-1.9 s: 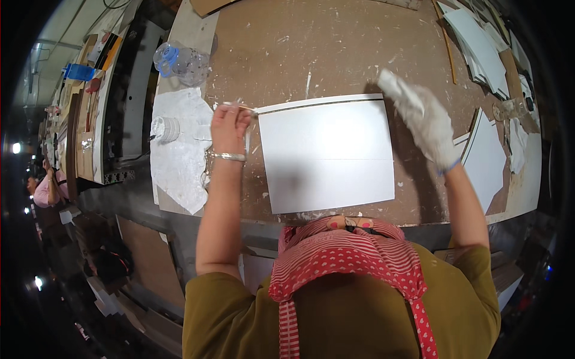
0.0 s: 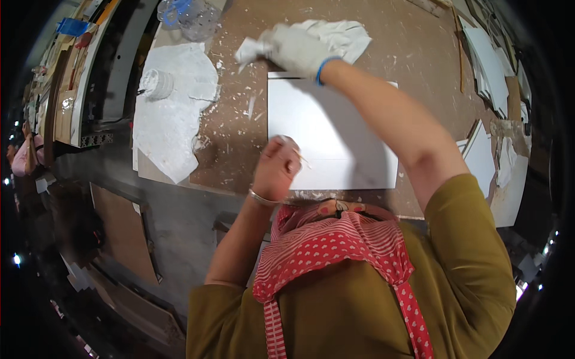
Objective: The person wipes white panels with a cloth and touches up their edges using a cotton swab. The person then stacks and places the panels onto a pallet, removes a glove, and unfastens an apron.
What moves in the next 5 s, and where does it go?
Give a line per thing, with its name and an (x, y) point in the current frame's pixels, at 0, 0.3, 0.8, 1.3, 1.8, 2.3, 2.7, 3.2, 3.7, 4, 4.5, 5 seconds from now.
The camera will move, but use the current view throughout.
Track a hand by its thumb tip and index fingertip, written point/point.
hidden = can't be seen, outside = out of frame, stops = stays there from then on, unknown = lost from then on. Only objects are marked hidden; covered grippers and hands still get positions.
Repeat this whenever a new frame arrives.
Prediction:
white cloth: (331, 40) (388, 54) (417, 129) (403, 131) (400, 128) (361, 136) (422, 137) (434, 129) (431, 150) (467, 150) (429, 93) (394, 32)
cotton swab: (299, 154) (222, 137) (248, 159) (262, 163) (251, 151) (261, 84) (251, 115) (235, 93) (240, 161) (238, 165) hidden hidden
white grooved panel: (328, 136) (328, 136) (328, 136) (328, 136) (328, 136) (328, 136) (329, 133) (356, 84) (345, 128) stops
left hand: (277, 144)/(280, 145) (208, 132)/(219, 130) (240, 149)/(242, 149) (263, 157)/(261, 159) (250, 146)/(249, 146) (261, 87)/(264, 87) (240, 103)/(243, 105) (227, 74)/(240, 76) (235, 146)/(243, 146) (241, 152)/(245, 153) (277, 178)/(279, 168) (274, 178)/(277, 169)
right hand: (270, 58)/(260, 51) (393, 32)/(371, 26) (422, 129)/(420, 126) (392, 144)/(393, 136) (394, 142)/(396, 131) (337, 162)/(332, 147) (419, 120)/(413, 112) (440, 115)/(433, 99) (413, 183)/(409, 163) (470, 155)/(467, 139) (384, 67)/(376, 54) (399, 43)/(400, 29)

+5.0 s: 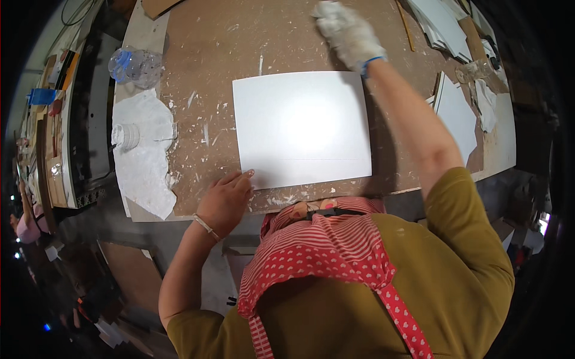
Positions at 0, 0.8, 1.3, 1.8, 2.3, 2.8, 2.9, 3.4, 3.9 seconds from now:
white cloth: (328, 18) (411, 153) (453, 217) (452, 196) (447, 210) (472, 145) (464, 134) (459, 99) (436, 58)
cotton swab: hidden hidden (367, 128) (414, 138) (385, 160) (281, 120) (255, 122) (222, 93) (253, 35)
white grooved panel: (456, 118) (456, 118) (456, 118) (456, 137) (453, 136) (421, 59) (402, 50) (357, 48) (329, 66)
left hand: (247, 192)/(248, 183) (283, 114)/(279, 109) (378, 118)/(373, 121) (420, 131)/(418, 133) (395, 150)/(388, 153) (278, 103)/(274, 110) (251, 104)/(249, 110) (209, 81)/(214, 76) (250, 22)/(253, 27)
right hand: (336, 27)/(333, 12) (430, 157)/(421, 146) (453, 207)/(451, 212) (463, 179)/(457, 175) (456, 190)/(450, 181) (468, 121)/(464, 111) (462, 106)/(456, 102) (439, 70)/(445, 72) (414, 54)/(416, 49)

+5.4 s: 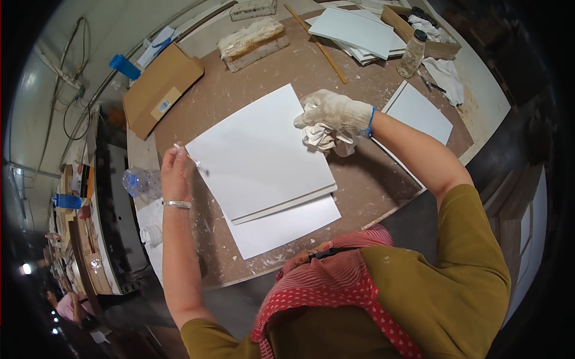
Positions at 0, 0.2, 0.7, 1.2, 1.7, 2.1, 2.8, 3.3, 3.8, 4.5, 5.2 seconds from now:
white cloth: (325, 139) (320, 145) (319, 150) (316, 152) (316, 158) (316, 157) (321, 159) (293, 95) (334, 124) (317, 175) (336, 186)
cotton swab: (190, 158) (204, 114) (269, 80) (269, 88) (270, 95) (267, 94) (218, 116) (220, 121) (205, 124) (195, 113) (184, 223)
white grooved panel: (261, 154) (263, 155) (269, 165) (266, 169) (265, 170) (265, 171) (260, 167) (260, 176) (253, 169) (239, 152) (271, 195)
left hand: (179, 148)/(180, 148) (196, 106)/(195, 106) (259, 72)/(256, 76) (261, 80)/(258, 83) (260, 91)/(258, 94) (258, 90)/(256, 95) (210, 115)/(207, 115) (220, 122)/(215, 118) (203, 124)/(198, 121) (190, 115)/(185, 114) (176, 228)/(179, 228)
right hand: (302, 127)/(304, 125) (294, 126)/(301, 125) (295, 131)/(301, 128) (291, 132)/(300, 128) (292, 140)/(298, 133) (293, 137)/(299, 131) (299, 145)/(305, 138) (301, 104)/(303, 82) (341, 80)/(339, 89) (308, 159)/(293, 144) (332, 199)/(319, 192)

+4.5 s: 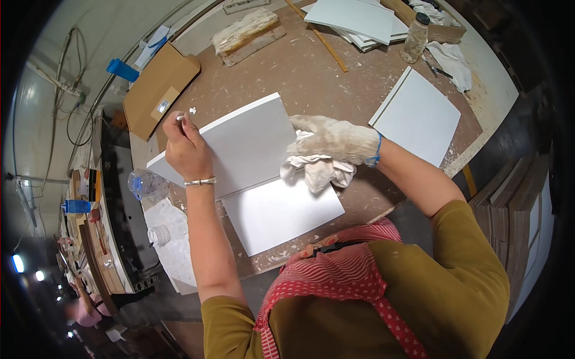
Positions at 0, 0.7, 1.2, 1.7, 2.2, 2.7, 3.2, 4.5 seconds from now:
white cloth: (317, 171) (338, 180) (374, 117) (312, 118) (215, 141) (233, 184) (297, 94) (351, 140)
cotton swab: (187, 114) (186, 224) (197, 216) (225, 227) (227, 228) (228, 231) (226, 229) (300, 129)
white grooved panel: (238, 148) (273, 190) (280, 192) stops
left hand: (182, 117)/(178, 116) (178, 229)/(182, 228) (192, 221)/(195, 221) (218, 229)/(223, 227) (219, 231)/(223, 231) (220, 234)/(224, 232) (218, 232)/(222, 233) (298, 126)/(297, 128)
right hand: (307, 155)/(291, 138) (335, 194)/(321, 187) (384, 92)/(376, 73) (325, 107)/(315, 112) (219, 151)/(216, 146) (260, 188)/(251, 194) (309, 104)/(316, 107) (322, 178)/(337, 166)

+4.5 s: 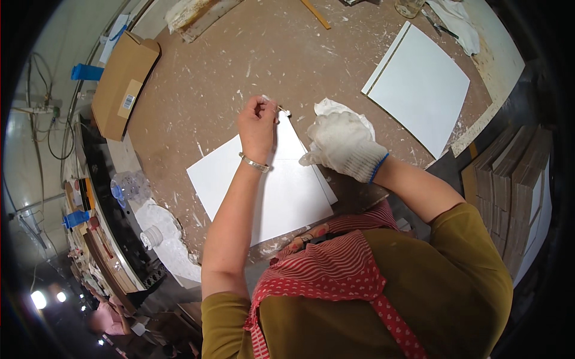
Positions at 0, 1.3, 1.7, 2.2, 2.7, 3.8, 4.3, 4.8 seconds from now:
white cloth: (340, 114) (324, 116) (336, 115) (331, 129) (341, 127) (268, 93) (384, 154) (447, 183)
cotton swab: (277, 106) (178, 164) (193, 169) (216, 178) (241, 186) (228, 198) (240, 179) (253, 159)
left hand: (274, 102)/(273, 104) (177, 157)/(184, 154) (187, 175)/(186, 172) (212, 165)/(213, 157) (226, 181)/(227, 178) (222, 192)/(226, 193) (219, 177)/(227, 183) (229, 150)/(234, 151)
right hand: (308, 163)/(326, 145) (310, 143)/(318, 139) (304, 162)/(320, 142) (333, 144)/(332, 136) (353, 145)/(350, 138) (294, 97)/(292, 90) (399, 148)/(400, 135) (460, 172)/(457, 165)

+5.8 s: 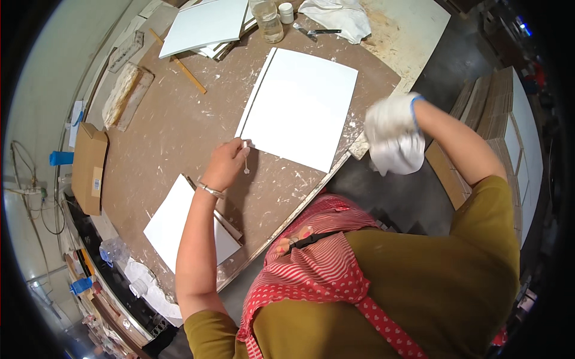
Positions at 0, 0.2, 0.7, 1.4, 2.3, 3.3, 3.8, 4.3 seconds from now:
white cloth: (395, 151) (345, 88) (393, 98) (378, 96) (383, 85) (390, 191) (364, 183) (344, 177)
cotton swab: (245, 160) (247, 160) (236, 163) (266, 176) hidden hidden hidden (122, 248)
white grooved panel: (299, 108) (299, 108) (299, 108) (304, 116) (308, 120) (319, 136) (319, 135) (302, 95)
left hand: (246, 149)/(243, 150) (248, 150)/(246, 152) (231, 152)/(236, 155) (265, 165)/(262, 152) (266, 170)/(266, 161) (273, 191)/(274, 175) (276, 192)/(276, 179) (112, 240)/(118, 237)
right hand: (375, 135)/(381, 132) (329, 58)/(327, 62) (382, 74)/(378, 71) (371, 68)/(364, 63) (388, 100)/(383, 99) (389, 173)/(378, 163) (371, 154)/(365, 161) (337, 111)/(328, 104)

